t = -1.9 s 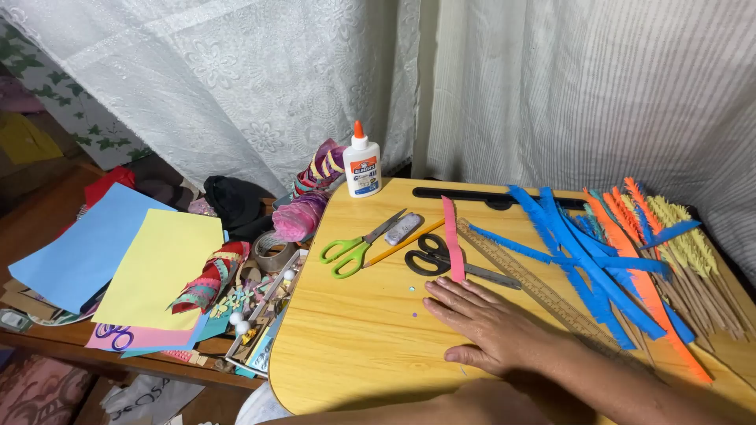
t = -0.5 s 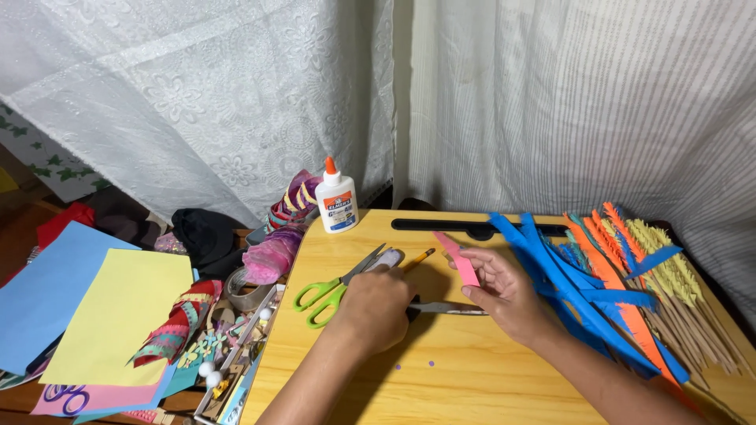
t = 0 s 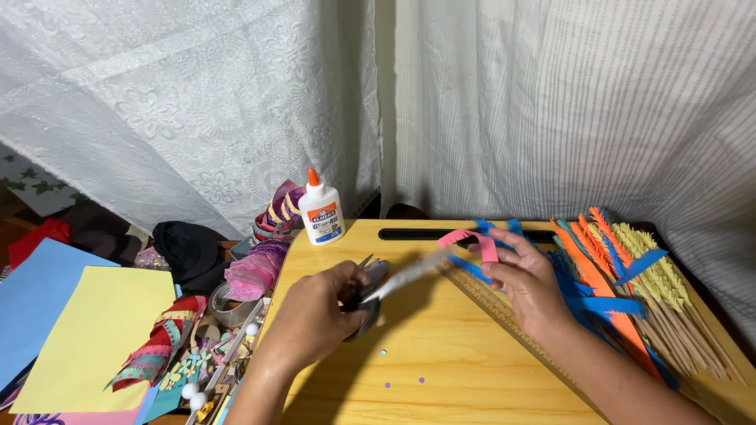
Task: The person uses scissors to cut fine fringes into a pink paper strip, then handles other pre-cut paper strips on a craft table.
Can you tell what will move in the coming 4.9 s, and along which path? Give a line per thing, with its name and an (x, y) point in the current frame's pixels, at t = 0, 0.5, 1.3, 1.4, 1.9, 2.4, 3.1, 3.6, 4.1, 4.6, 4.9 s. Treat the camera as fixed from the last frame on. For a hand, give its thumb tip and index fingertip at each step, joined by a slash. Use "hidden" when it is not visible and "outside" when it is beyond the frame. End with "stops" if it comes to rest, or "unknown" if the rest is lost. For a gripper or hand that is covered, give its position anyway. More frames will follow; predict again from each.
pink paper strip: (471, 237) (427, 279) (423, 310) (424, 309) (422, 284) (467, 258) (470, 262) (455, 268) (443, 264) (435, 267) (433, 267)
black-handled scissors: (387, 287) (399, 277) (380, 273) (382, 272) (343, 268) (460, 335) (473, 342) (462, 329) (442, 312) (437, 309) (437, 307)
left hand: (374, 319)/(365, 295) (429, 291)/(418, 290) (411, 287)/(396, 278) (414, 289)/(400, 276) (377, 266)/(361, 251) (492, 371)/(486, 348) (505, 387)/(486, 365) (488, 368)/(471, 348) (468, 342)/(449, 314) (463, 335)/(444, 311) (466, 342)/(442, 316)
right hand: (486, 269)/(487, 234) (459, 298)/(450, 303) (428, 339)/(421, 306) (441, 320)/(430, 312) (464, 295)/(463, 290) (487, 263)/(485, 256) (487, 271)/(484, 269) (475, 273)/(471, 272) (459, 270)/(458, 263) (453, 282)/(449, 273) (458, 280)/(456, 275)

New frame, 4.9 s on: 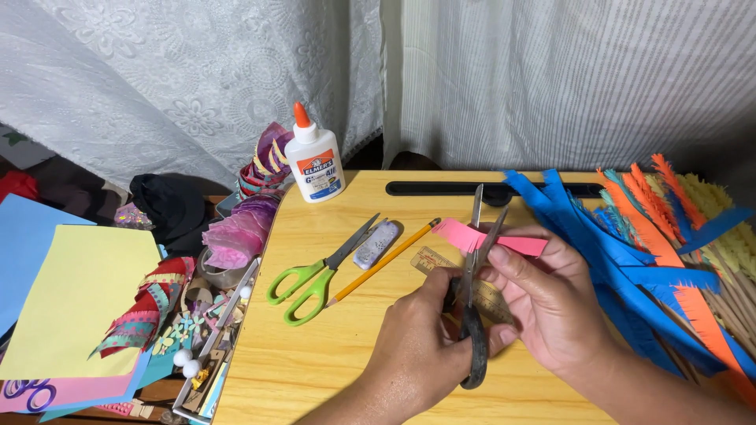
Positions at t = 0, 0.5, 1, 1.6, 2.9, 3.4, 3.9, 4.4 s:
pink paper strip: (469, 237) (491, 227) (501, 224) (486, 230) (478, 230) stops
black-handled scissors: (468, 286) (483, 298) (492, 300) (477, 289) (472, 283) stops
left hand: (510, 336)/(474, 296) (520, 352)/(474, 301) (529, 366)/(489, 305) (497, 335)/(479, 298) (485, 326)/(476, 297) (489, 327)/(479, 299) (490, 331)/(479, 301) (482, 324)/(471, 306)
right hand: (498, 252)/(494, 244) (518, 236)/(501, 232) (526, 235)/(517, 222) (511, 241)/(512, 239) (500, 244)/(499, 233) stops

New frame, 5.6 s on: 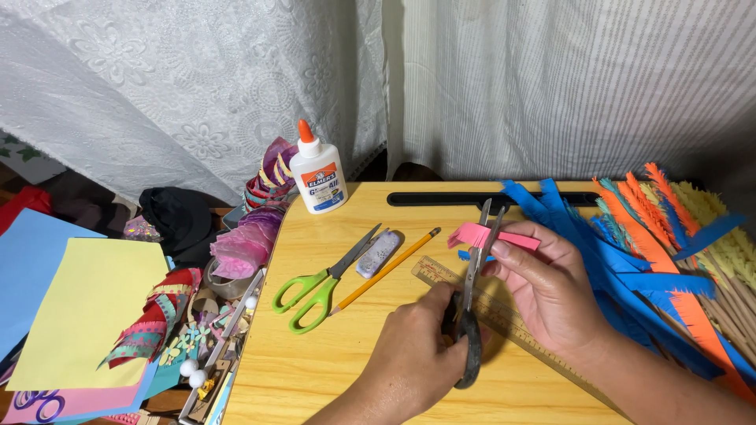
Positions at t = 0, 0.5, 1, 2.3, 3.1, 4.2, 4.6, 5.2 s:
left hand: (481, 332)/(467, 318) (479, 330)/(469, 308) (474, 329)/(466, 315) (464, 328)/(465, 308) (475, 331)/(472, 306) (458, 327)/(458, 306) stops

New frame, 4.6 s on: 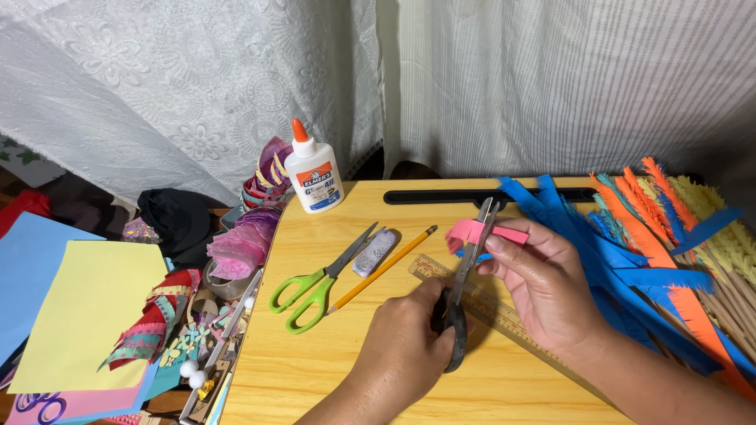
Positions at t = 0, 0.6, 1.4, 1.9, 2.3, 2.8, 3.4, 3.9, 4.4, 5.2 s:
left hand: (452, 328)/(457, 311) (455, 327)/(451, 316) (465, 329)/(465, 308) (465, 327)/(467, 301) (474, 330)/(455, 320) (462, 324)/(464, 297) (443, 326)/(450, 297) (449, 326)/(449, 301) (448, 326)/(449, 306) (438, 325)/(445, 294)

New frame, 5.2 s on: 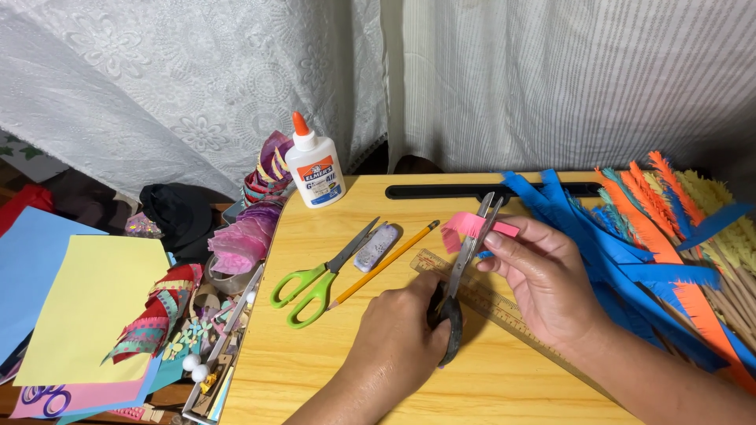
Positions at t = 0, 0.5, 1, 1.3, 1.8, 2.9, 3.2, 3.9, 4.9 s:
left hand: (441, 320)/(448, 289) (442, 320)/(448, 285) (440, 324)/(445, 285) (458, 324)/(462, 295) (461, 321)/(466, 281) (451, 320)/(460, 288) (442, 321)/(447, 283) (448, 322)/(456, 289) (444, 319)/(450, 284)

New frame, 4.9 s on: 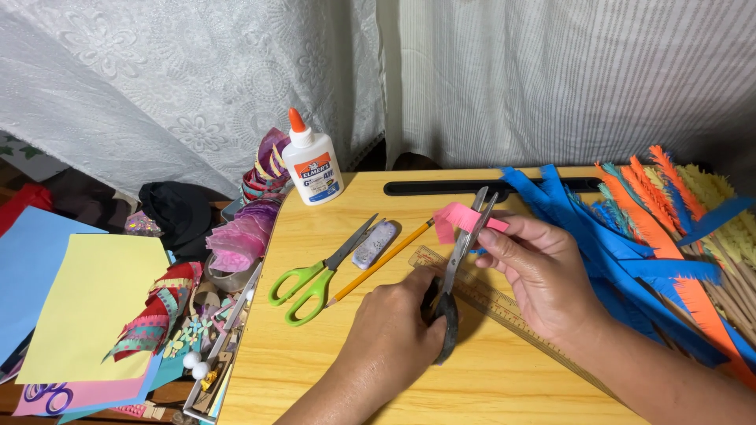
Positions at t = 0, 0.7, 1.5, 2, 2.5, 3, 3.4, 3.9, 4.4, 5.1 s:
pink paper strip: (458, 216) (459, 216) (460, 217) (462, 216) (458, 214) (455, 216) (457, 229) (461, 233) (457, 232) (451, 219)
left hand: (441, 316)/(447, 280) (437, 317)/(450, 282) (440, 318)/(454, 290) (433, 318)/(446, 278) (434, 318)/(445, 275) (439, 321)/(452, 298) (444, 315)/(447, 293) (436, 314)/(442, 284) (432, 313)/(435, 280) (451, 316)/(452, 288)
right hand: (486, 239)/(480, 227) (486, 237)/(480, 227) (485, 238)/(480, 229) (485, 238)/(478, 230) (485, 237)/(478, 230) (483, 240)/(477, 234) (483, 239)/(480, 229) (503, 221)/(491, 234) (488, 236)/(482, 235) (484, 241)/(484, 234)

